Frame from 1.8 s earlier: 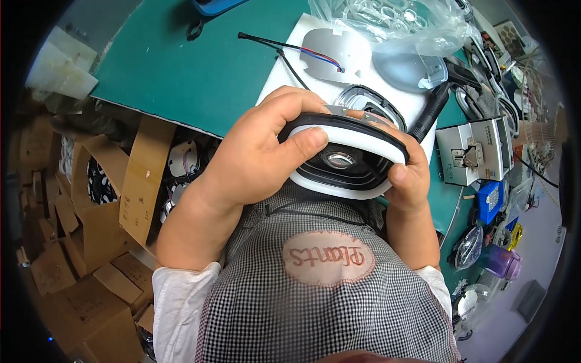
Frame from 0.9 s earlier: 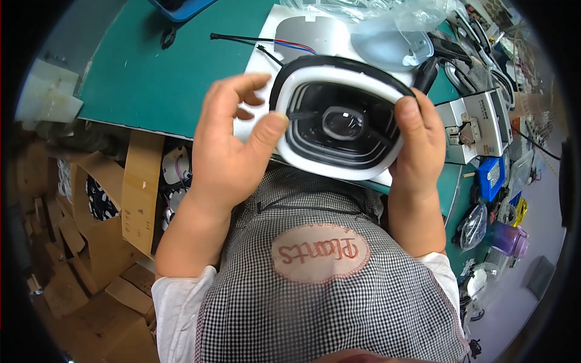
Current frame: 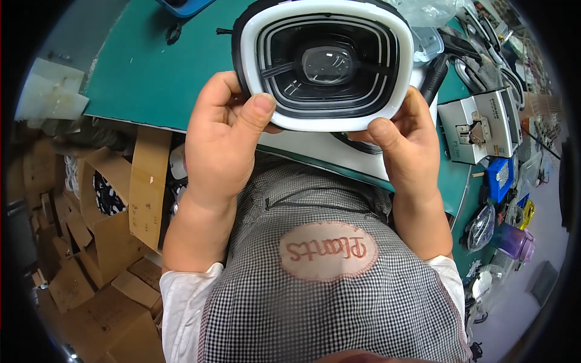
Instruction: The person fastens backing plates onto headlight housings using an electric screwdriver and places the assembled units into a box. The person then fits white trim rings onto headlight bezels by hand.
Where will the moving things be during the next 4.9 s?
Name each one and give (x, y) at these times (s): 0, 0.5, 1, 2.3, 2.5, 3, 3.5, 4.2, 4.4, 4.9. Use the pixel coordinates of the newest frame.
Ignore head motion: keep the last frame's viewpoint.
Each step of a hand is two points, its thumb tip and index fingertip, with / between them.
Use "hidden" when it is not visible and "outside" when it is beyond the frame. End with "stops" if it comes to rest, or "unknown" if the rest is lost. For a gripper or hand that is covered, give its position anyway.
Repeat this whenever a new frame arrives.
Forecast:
assembled headlight with white rim: (324, 64) (326, 64) (308, 124) (320, 102) (321, 94) (323, 90) (197, 128) (179, 256) (185, 248) (194, 240)
left hand: (265, 92)/(267, 82) (277, 100)/(276, 87) (314, 108)/(295, 71) (272, 88)/(254, 79) (255, 106)/(248, 91) (253, 119)/(244, 98) (157, 167)/(136, 146) (176, 251)/(174, 255) (178, 249)/(175, 255) (122, 218)/(121, 222)
right hand: (371, 119)/(375, 85) (376, 109)/(378, 77) (352, 154)/(352, 106) (364, 138)/(362, 94) (364, 134)/(367, 89) (358, 126)/(357, 87) (335, 134)/(329, 95) (378, 82)/(359, 64) (377, 84)/(358, 66) (423, 71)/(403, 52)

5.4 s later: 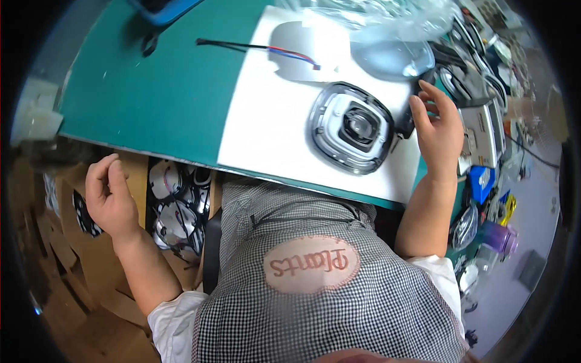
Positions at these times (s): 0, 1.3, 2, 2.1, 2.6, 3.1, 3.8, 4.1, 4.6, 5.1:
metal backing plate with wires: (309, 51) (310, 55) (306, 40) (307, 41) (306, 42) (306, 44) (324, 63) (329, 91) (368, 128) (367, 126)
black electric screwdriver: (414, 107) (513, 158) (507, 199) (506, 198) (510, 194) (508, 192) (496, 184) (484, 173) (476, 158) (469, 142)
left hand: (116, 163)/(115, 156) (292, 84)/(300, 23) (299, 80)/(294, 11) (300, 81)/(295, 12) (299, 82)/(294, 13) (299, 84)/(295, 15) (311, 112)/(305, 28) (317, 142)/(322, 65) (333, 168)/(364, 119) (332, 166)/(362, 119)
right hand: (411, 100)/(422, 85) (516, 180)/(509, 140) (504, 257)/(526, 190) (504, 253)/(525, 187) (510, 253)/(528, 180) (508, 250)/(527, 178) (522, 234)/(525, 174) (523, 214)/(515, 164) (513, 204)/(508, 142) (506, 193)/(498, 124)

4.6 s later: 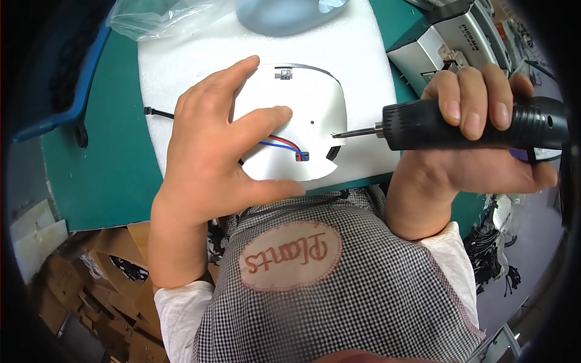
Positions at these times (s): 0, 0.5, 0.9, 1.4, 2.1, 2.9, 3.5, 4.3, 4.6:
black electric screwdriver: (472, 124) (455, 100) (450, 95) (437, 138) (379, 138) (445, 149) (442, 137) (436, 146) (449, 150)
left hand: (276, 183)/(279, 113) (276, 177)/(280, 110) (276, 177)/(282, 113) (280, 175)/(281, 111) (286, 167)/(284, 110) stops
right hand: (540, 187)/(527, 90) (529, 167)/(500, 53) (529, 157)/(490, 45) (493, 284)/(516, 60) (462, 337)/outside unknown

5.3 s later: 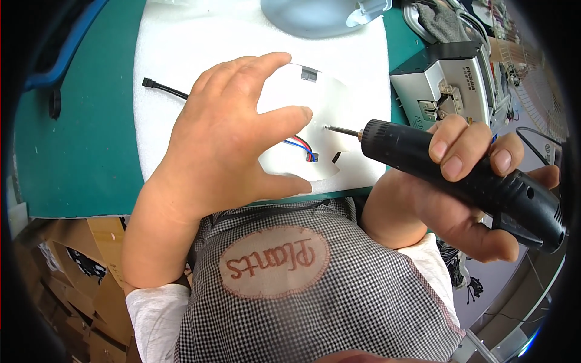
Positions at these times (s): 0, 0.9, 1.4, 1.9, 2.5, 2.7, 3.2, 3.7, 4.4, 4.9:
black electric screwdriver: (458, 172) (473, 171) (467, 161) (471, 166) (509, 166) (516, 171) (514, 157) (489, 160) (464, 147) (459, 137)
left hand: (279, 175)/(302, 114) (274, 182)/(293, 115) (275, 181)/(294, 113) (281, 178)/(300, 116) (279, 180)/(297, 117) (281, 178)/(289, 112) (293, 182)/(292, 109) (284, 183)/(295, 95) (265, 175)/(278, 58) (263, 172)/(275, 60)

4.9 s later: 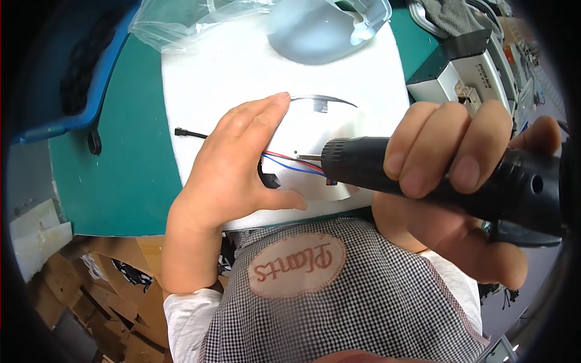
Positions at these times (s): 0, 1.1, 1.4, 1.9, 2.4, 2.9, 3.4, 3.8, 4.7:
black headlight housing with lens: (310, 146) (310, 146) (310, 146) (310, 146) (310, 146) (310, 146) (281, 160) (143, 254) (191, 208)
metal backing plate with wires: (310, 149) (310, 149) (310, 149) (310, 149) (310, 149) (310, 149) (284, 178) (138, 260) (185, 220)
black electric screwdriver: (440, 176) (439, 153) (419, 190) (350, 279) (466, 159) (504, 175) (498, 169) (486, 131) (481, 116)
left hand: (293, 196)/(289, 96) (294, 195)/(295, 96) (292, 190)/(290, 97) (301, 187)/(288, 96) (299, 189)/(288, 93) (306, 199)/(284, 93) (275, 227)/(226, 159) (162, 280)/(125, 270) (169, 209)/(187, 195)

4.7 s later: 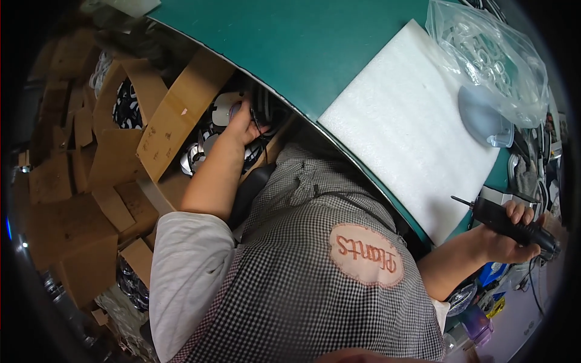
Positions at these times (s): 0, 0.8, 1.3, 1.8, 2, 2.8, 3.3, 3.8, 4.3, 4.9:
black electric screwdriver: (512, 225) (503, 208) (485, 186) (476, 181) (476, 182) (479, 167) (475, 166) stops
black bezel with white trim ring: hidden hidden (495, 5) outside outside outside (426, 2) stops
left hand: (247, 91)/(266, 100) (192, 21)/(201, 14) outside outside outside outside (404, 30)/(404, 9) (330, 51)/(330, 35) (300, 57)/(296, 40) (241, 4)/outside
right hand: (531, 257)/(541, 214) (522, 223)/(524, 189) (488, 172)/(496, 168) (483, 170)/(487, 167) (484, 171)/(488, 167) (490, 156)/(491, 153) (476, 155)/(500, 163) (469, 159)/(500, 153) (454, 168)/(489, 155) (444, 176)/(471, 156)

